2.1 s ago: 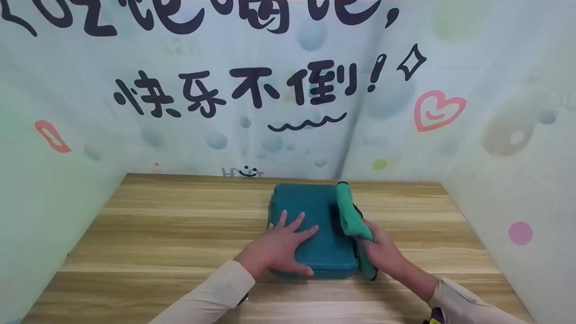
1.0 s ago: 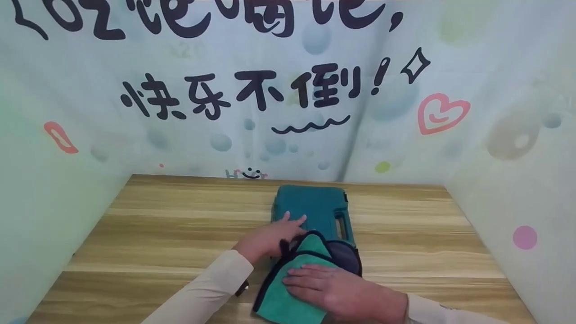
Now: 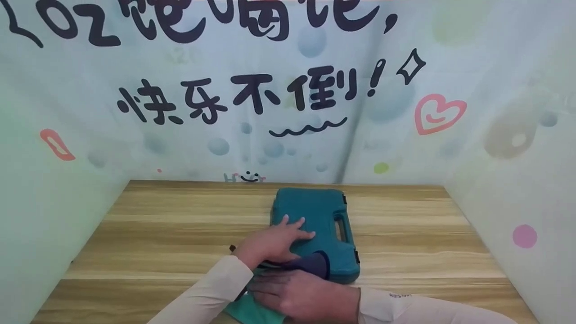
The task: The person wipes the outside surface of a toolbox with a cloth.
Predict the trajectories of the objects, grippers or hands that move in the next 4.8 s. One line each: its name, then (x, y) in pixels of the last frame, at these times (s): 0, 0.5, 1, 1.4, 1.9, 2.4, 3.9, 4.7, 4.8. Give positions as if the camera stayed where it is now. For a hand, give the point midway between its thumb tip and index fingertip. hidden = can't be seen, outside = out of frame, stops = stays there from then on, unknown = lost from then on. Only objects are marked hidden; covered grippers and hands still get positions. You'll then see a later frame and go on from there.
green cloth with dark trim: (275, 288) (282, 287) (335, 290) (358, 290) (359, 292) (323, 289) (303, 288) (349, 288) (353, 289)
right hand: (256, 301) (269, 302) (328, 307) (354, 304) (358, 299) (318, 306) (292, 309) (342, 308) (346, 307)

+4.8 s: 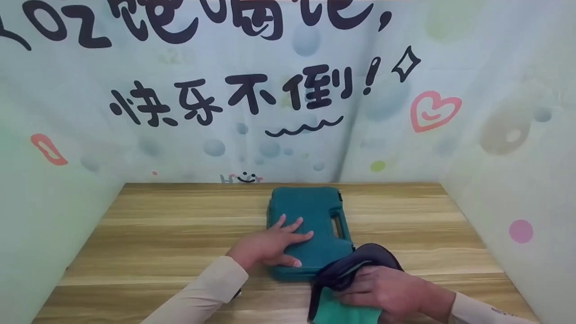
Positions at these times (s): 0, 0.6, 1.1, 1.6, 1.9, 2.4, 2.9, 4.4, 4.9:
green cloth with dark trim: (353, 288) (369, 286) (376, 280) (377, 253) (387, 229) (365, 204) (346, 196) (363, 253) (382, 236)
right hand: (346, 307) (365, 294) (377, 282) (383, 244) (390, 218) (365, 193) (344, 191) (357, 239) (379, 226)

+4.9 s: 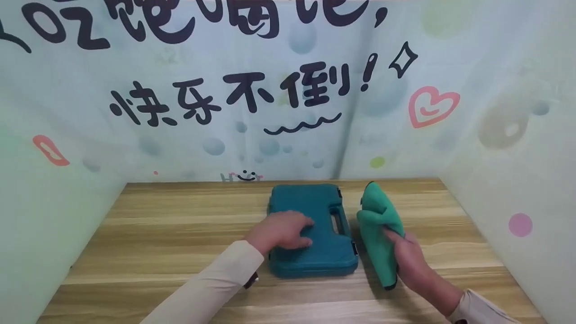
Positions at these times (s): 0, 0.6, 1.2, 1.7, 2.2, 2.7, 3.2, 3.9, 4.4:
teal plastic toolbox: (311, 229) (311, 229) (310, 228) (307, 231) (308, 227) (300, 226) (281, 223) (290, 239) (287, 243)
left hand: (311, 226) (341, 207) (354, 219) (349, 221) (339, 204) (309, 179) (276, 178) (254, 218) (256, 229)
right hand: (379, 222) (385, 218) (391, 223) (385, 222) (389, 222) (387, 221) (384, 222) (380, 220) (373, 221)

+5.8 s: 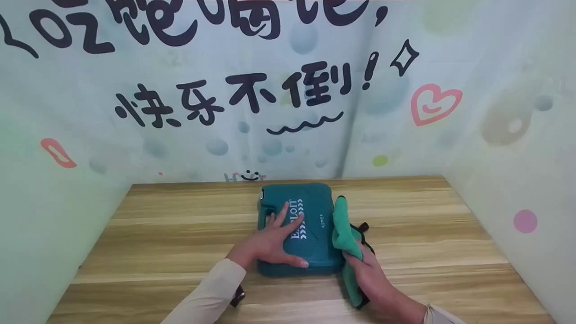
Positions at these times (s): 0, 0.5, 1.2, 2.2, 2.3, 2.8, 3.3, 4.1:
green cloth with dark trim: (350, 248) (344, 225) (337, 194) (339, 205) (340, 209) (345, 231) (330, 238) (314, 224)
right hand: (341, 234) (335, 215) (330, 185) (330, 199) (331, 205) (336, 225) (320, 238) (303, 224)

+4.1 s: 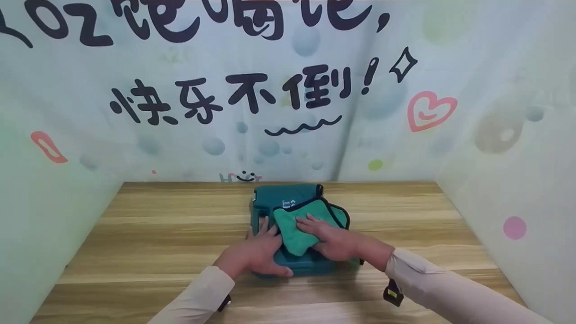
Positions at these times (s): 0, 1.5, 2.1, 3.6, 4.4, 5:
green cloth with dark trim: (311, 227) (306, 187) (305, 188) (293, 253) (282, 262) (289, 240)
left hand: (289, 244) (279, 242) (270, 244) (271, 238) (266, 234) (272, 242)
right hand: (300, 226) (297, 184) (297, 186) (275, 264) (266, 273) (277, 244)

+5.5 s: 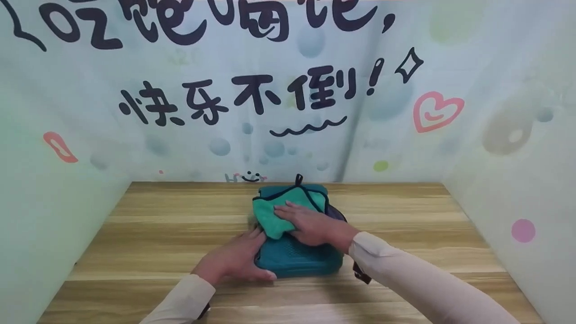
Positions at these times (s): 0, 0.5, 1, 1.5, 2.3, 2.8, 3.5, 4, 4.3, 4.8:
green cloth with dark trim: (292, 212) (291, 198) (292, 196) (292, 196) (298, 192) (302, 190) (283, 208) (279, 217) (277, 217) (276, 212)
left hand: (272, 244) (273, 246) (275, 246) (286, 249) stops
right hand: (278, 214) (274, 197) stops

